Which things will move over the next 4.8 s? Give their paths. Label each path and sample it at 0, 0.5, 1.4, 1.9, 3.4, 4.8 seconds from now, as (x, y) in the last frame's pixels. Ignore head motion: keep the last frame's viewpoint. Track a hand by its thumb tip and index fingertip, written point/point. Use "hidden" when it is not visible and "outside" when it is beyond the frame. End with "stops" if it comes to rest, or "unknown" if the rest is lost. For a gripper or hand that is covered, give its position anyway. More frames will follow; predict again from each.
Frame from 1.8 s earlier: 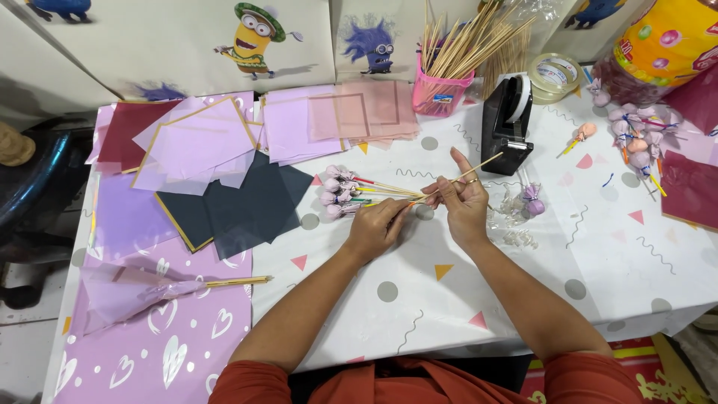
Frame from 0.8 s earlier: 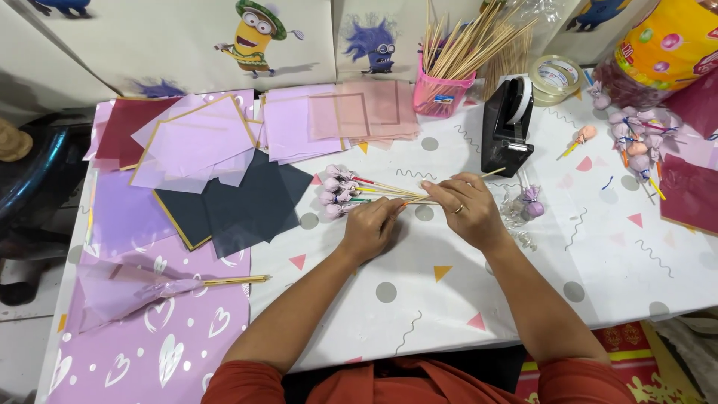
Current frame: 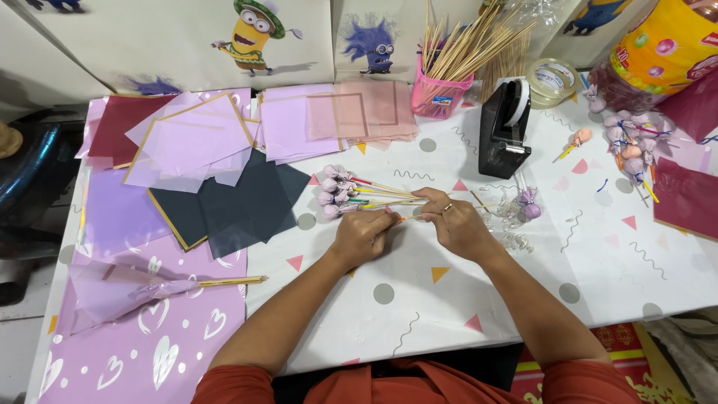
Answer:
wooden skewer: (451, 215) (451, 204) (453, 208) (431, 169) (444, 170) (454, 173)
purple lollipop with orange stick: (398, 218) (399, 214) (401, 222) (393, 205) (384, 217) (387, 221)
left hand: (394, 218)/(399, 220) (398, 215)/(398, 215) (398, 225)/(401, 226) (392, 203)/(399, 202) (398, 208)/(406, 192) (401, 214)/(406, 210)
right hand: (419, 212)/(419, 206) (415, 214)/(414, 192) (411, 219)/(416, 215) (416, 210)/(424, 192) (411, 204)/(414, 208) (416, 199)/(414, 199)

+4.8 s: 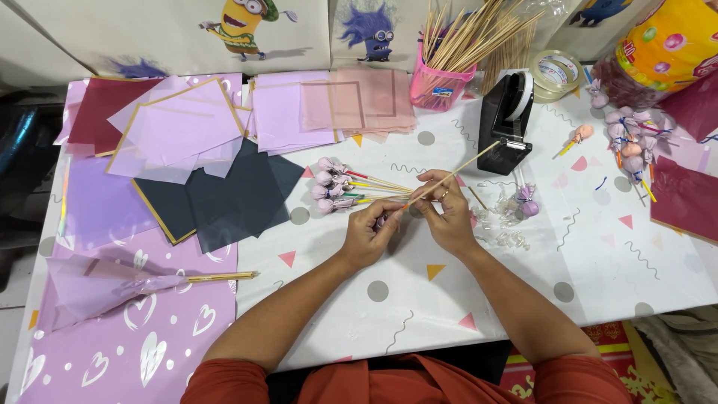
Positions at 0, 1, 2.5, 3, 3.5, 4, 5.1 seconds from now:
wooden skewer: (454, 172) (460, 179) (451, 205) (457, 181) (453, 186) (457, 183) (458, 177)
right hand: (415, 197)/(413, 198) (412, 204)/(419, 174) (416, 200)/(412, 201) (419, 204)/(412, 203) (408, 208)/(404, 212) (410, 209)/(411, 211) (412, 208)/(409, 208)

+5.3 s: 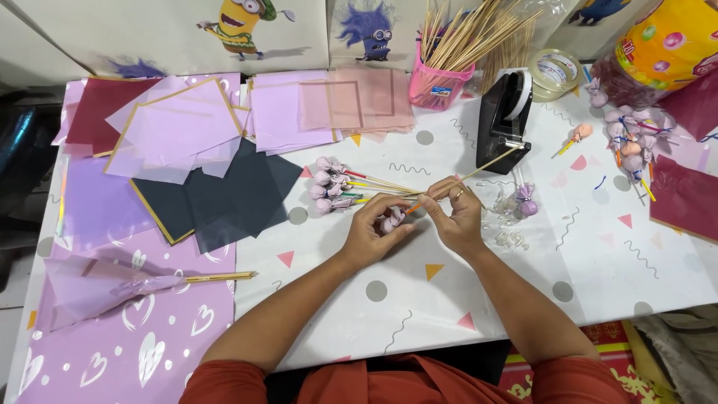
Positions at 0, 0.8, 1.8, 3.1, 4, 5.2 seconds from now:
wooden skewer: (471, 174) (472, 171) (482, 180) (456, 196) (458, 196) hidden
purple lollipop with orange stick: (395, 219) (397, 217) (397, 208) (377, 206) (381, 205) (342, 195)
left hand: (413, 226)/(409, 203) (409, 220)/(411, 205) (407, 218)/(404, 196) (384, 203)/(385, 202) (395, 205)/(399, 199) (407, 220)/(406, 205)
right hand: (421, 197)/(430, 203) (427, 191)/(430, 199) (431, 187)/(431, 195) (423, 194)/(426, 200) (410, 199)/(417, 202) (411, 201)/(407, 185)

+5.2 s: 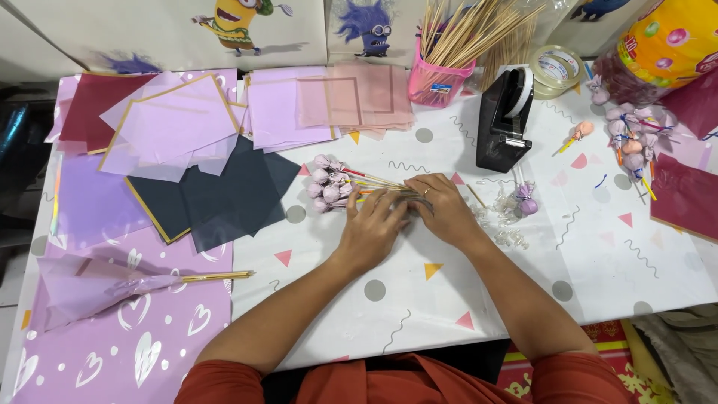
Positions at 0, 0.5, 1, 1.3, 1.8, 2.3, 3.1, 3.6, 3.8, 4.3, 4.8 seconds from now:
wooden skewer: hidden (401, 196) (401, 197) (410, 187) (403, 178) (400, 179) (401, 181) hidden hidden hidden hidden
purple lollipop with orange stick: (341, 194) (342, 194) (340, 206) (350, 173) (349, 160) stops
left hand: (408, 219)/(406, 204) (420, 244)/(422, 243) (421, 246)/(421, 244) (421, 246)/(422, 243) (421, 245)/(422, 243) (420, 244)/(422, 243) (421, 244)/(423, 242) (397, 203)/(401, 183) (398, 205)/(394, 175) (403, 211)/(396, 176) (405, 210)/(397, 177)
right hand: (411, 200)/(407, 184) (411, 196)/(410, 194) (409, 198)/(413, 200) (418, 185)/(421, 188) (418, 183)/(408, 182) (411, 184)/(403, 178) (401, 200)/(395, 193) (404, 202)/(402, 192) (465, 168)/(469, 159) (625, 167)/(658, 155) (623, 185)/(644, 159)

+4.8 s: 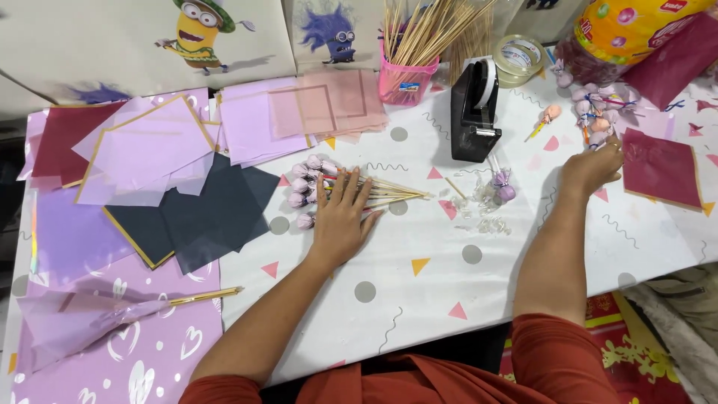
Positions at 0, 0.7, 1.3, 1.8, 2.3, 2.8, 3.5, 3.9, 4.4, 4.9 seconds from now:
purple lollipop with yellow stick: (602, 145) (390, 188) (379, 203) (386, 232) (386, 229) (386, 226) (385, 225) (383, 224) (368, 199) (368, 199)
wooden skewer: hidden hidden hidden hidden hidden hidden hidden outside (427, 178) (437, 165)
left hand: (383, 210)/(371, 179) (381, 211)/(364, 172) (369, 211)/(381, 194) (395, 236)/(378, 234) (396, 231)/(380, 231) (395, 228)/(374, 231) (392, 227)/(374, 231) (392, 227)/(382, 223) (369, 204)/(370, 197) (369, 203)/(369, 198)
right hand: (593, 163)/(610, 136) (396, 187)/(400, 171) (405, 176)/(404, 165) (395, 158)/(394, 157) (424, 54)/(416, 44) (405, 34)/(402, 50) (392, 27)/(390, 34) outside (413, 165)/(413, 151) (408, 181)/(395, 182)

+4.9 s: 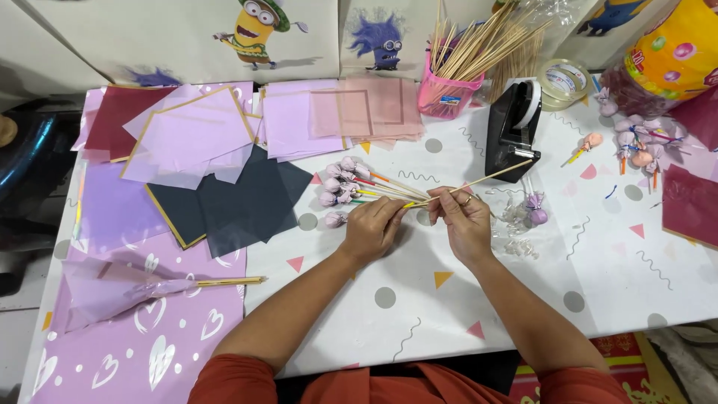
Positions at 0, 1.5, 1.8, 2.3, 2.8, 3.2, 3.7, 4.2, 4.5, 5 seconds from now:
purple lollipop with yellow stick: (404, 206) (404, 206) (404, 207) (404, 212) (407, 217) (408, 221) (408, 211) (406, 220) stops
wooden skewer: (477, 181) (467, 194) (467, 198) (469, 206) (470, 212) (470, 218) (471, 202) (472, 208) stops
left hand: (404, 210)/(405, 206) (400, 206)/(403, 204) (401, 207)/(404, 205) (402, 211)/(405, 212) (403, 212)/(405, 216) (403, 218)/(407, 220) (404, 211)/(406, 210) (403, 217)/(403, 220) stops
right hand: (446, 193)/(431, 193) (429, 201)/(432, 196) (427, 198)/(430, 201) (430, 204)/(429, 209) (425, 210)/(432, 216) (420, 213)/(428, 221) (432, 205)/(438, 205) (428, 210)/(439, 219) (425, 215)/(433, 223) (423, 216)/(432, 221)

